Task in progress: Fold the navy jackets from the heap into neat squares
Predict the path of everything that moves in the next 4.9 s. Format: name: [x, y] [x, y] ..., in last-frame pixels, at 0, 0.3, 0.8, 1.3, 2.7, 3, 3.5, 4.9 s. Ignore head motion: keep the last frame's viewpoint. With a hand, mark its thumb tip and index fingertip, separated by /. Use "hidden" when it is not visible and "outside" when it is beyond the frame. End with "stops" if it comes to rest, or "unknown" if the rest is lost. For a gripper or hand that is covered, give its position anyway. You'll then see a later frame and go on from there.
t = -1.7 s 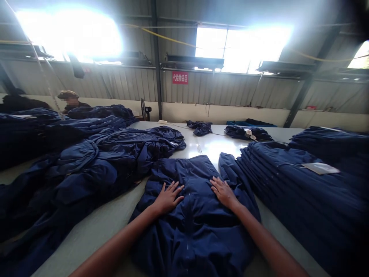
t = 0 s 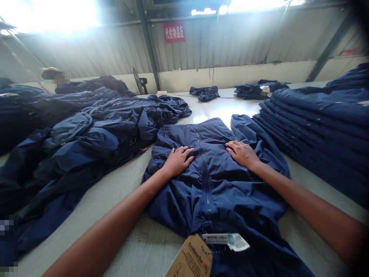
navy zip-up jacket with brown hang tag: [205, 177] [204, 173] [204, 175] [214, 179] [213, 178] stops
left hand: [193, 157]/[194, 149] [184, 147]/[184, 146] [160, 154]/[158, 150] [173, 159]/[176, 156] [171, 167]/[180, 164] [171, 159]/[167, 151] [168, 163]/[169, 155] [172, 174]/[180, 162]
right hand: [228, 148]/[225, 144] [227, 148]/[225, 144] [227, 141]/[223, 137] [199, 168]/[191, 165] [199, 167]/[189, 160] [199, 168]/[191, 166] [200, 166]/[189, 162] [203, 167]/[190, 166]

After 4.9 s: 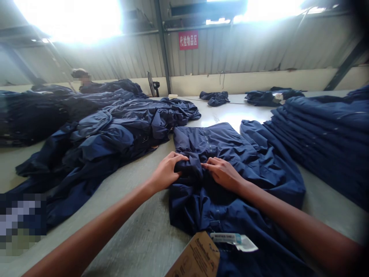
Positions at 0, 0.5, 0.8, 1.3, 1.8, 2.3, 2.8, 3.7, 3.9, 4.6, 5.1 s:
navy zip-up jacket with brown hang tag: [219, 180] [216, 180] [216, 181] [215, 181] [214, 181] [213, 183] [207, 187] [212, 178] stops
left hand: [181, 172]/[189, 161] [149, 149]/[161, 142] [182, 181]/[193, 168] [192, 188]/[194, 160] [179, 176]/[192, 168] [118, 134]/[120, 117] [175, 167]/[180, 163] [177, 135]/[177, 134] [176, 135]/[178, 132] [176, 135]/[178, 133] [182, 137]/[182, 136]
right hand: [211, 168]/[198, 166] [209, 168]/[196, 157] [209, 169]/[194, 161] [209, 171]/[192, 164] [209, 171]/[192, 163] [208, 169]/[194, 160] [211, 161]/[208, 155] [238, 137]/[242, 132] [237, 138]/[240, 135] [240, 136]/[242, 132] [234, 138]/[233, 135]

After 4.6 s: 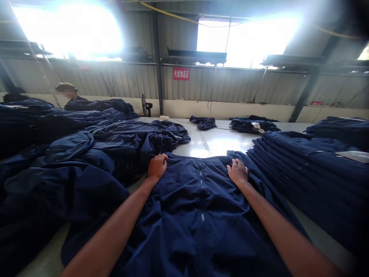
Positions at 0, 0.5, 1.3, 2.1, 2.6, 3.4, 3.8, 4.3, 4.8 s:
navy zip-up jacket with brown hang tag: [202, 216] [203, 216] [203, 215] [199, 214] [199, 207] stops
left hand: [165, 162]/[167, 159] [171, 164]/[171, 162] [172, 170]/[169, 159] [175, 162]/[173, 158] [169, 189]/[171, 178] [175, 190]/[175, 177] [177, 196]/[179, 183] stops
right hand: [229, 165]/[230, 160] [223, 166]/[222, 163] [220, 168]/[223, 161] [216, 163]/[218, 162] [227, 176]/[226, 173] [227, 184]/[224, 176] [223, 191]/[218, 182] stops

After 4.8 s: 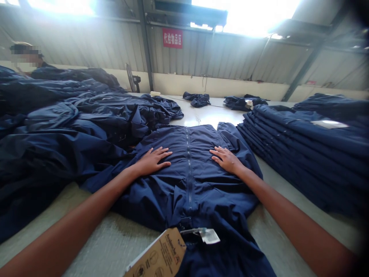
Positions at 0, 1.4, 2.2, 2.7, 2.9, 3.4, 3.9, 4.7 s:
left hand: [171, 163]/[172, 153] [170, 162]/[171, 153] [168, 163]/[171, 155] [169, 162]/[171, 154] [169, 161]/[171, 153] [168, 160]/[171, 153] [168, 162]/[171, 154] [256, 186]/[256, 171]
right hand: [213, 157]/[210, 151] [234, 146]/[243, 145] [218, 128]/[221, 127] [256, 101]/[255, 101] [262, 113]/[263, 106] [243, 152]/[238, 142] [282, 76]/[287, 74] [276, 81]/[284, 83]

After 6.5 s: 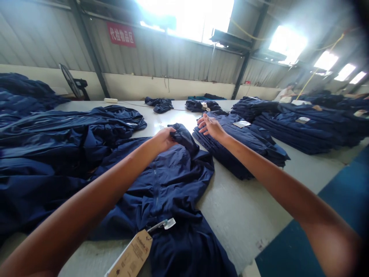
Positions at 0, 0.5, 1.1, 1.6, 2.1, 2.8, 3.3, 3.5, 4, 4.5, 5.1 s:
navy zip-up jacket with brown hang tag: [159, 178] [155, 178] [157, 182] [158, 181] [157, 180] [160, 182] [159, 183] [161, 182] [164, 182] [161, 184] [156, 186]
left hand: [182, 126]/[181, 128] [90, 148]/[91, 148] [130, 189]/[132, 174] [122, 190]/[129, 180] [125, 201]/[133, 191] [136, 192]/[140, 176] [191, 164]/[186, 156] [190, 167]/[184, 159] [154, 179]/[149, 169] [138, 183]/[134, 174] outside
right hand: [202, 111]/[198, 124] [202, 144]/[198, 146] [192, 163]/[190, 157] [193, 170]/[188, 161] [191, 163]/[186, 156] [189, 165]/[186, 157] [191, 164]/[187, 157] [192, 165]/[187, 157] [191, 164]/[187, 158] [191, 164]/[187, 159] [101, 191]/[93, 185]

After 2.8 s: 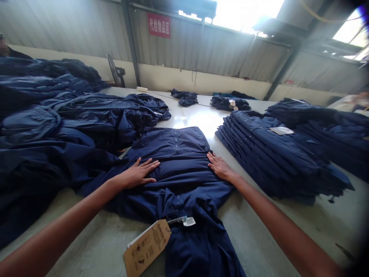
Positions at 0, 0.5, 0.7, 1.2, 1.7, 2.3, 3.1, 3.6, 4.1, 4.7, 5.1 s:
navy zip-up jacket with brown hang tag: [178, 173] [176, 174] [178, 173] [181, 174] [178, 175] [174, 177] [154, 188] [160, 188] [153, 192] [162, 188] [167, 183]
left hand: [155, 178]/[160, 163] [211, 163]/[207, 153] [210, 166]/[204, 156] [173, 169]/[168, 158] [158, 169]/[155, 160] [8, 167]/outside [25, 140]/[17, 106] [56, 154]/[52, 145] [56, 160]/[55, 151] [119, 216]/[122, 195] [121, 221]/[123, 204]
right hand: [208, 163]/[206, 154] [211, 163]/[206, 155] [211, 164]/[207, 155] [211, 163]/[207, 155] [210, 163]/[207, 156] [127, 170]/[121, 162] [37, 131]/[42, 127] [72, 155]/[73, 135] [42, 126]/[59, 132] [142, 76]/[127, 72] [210, 120]/[203, 116]

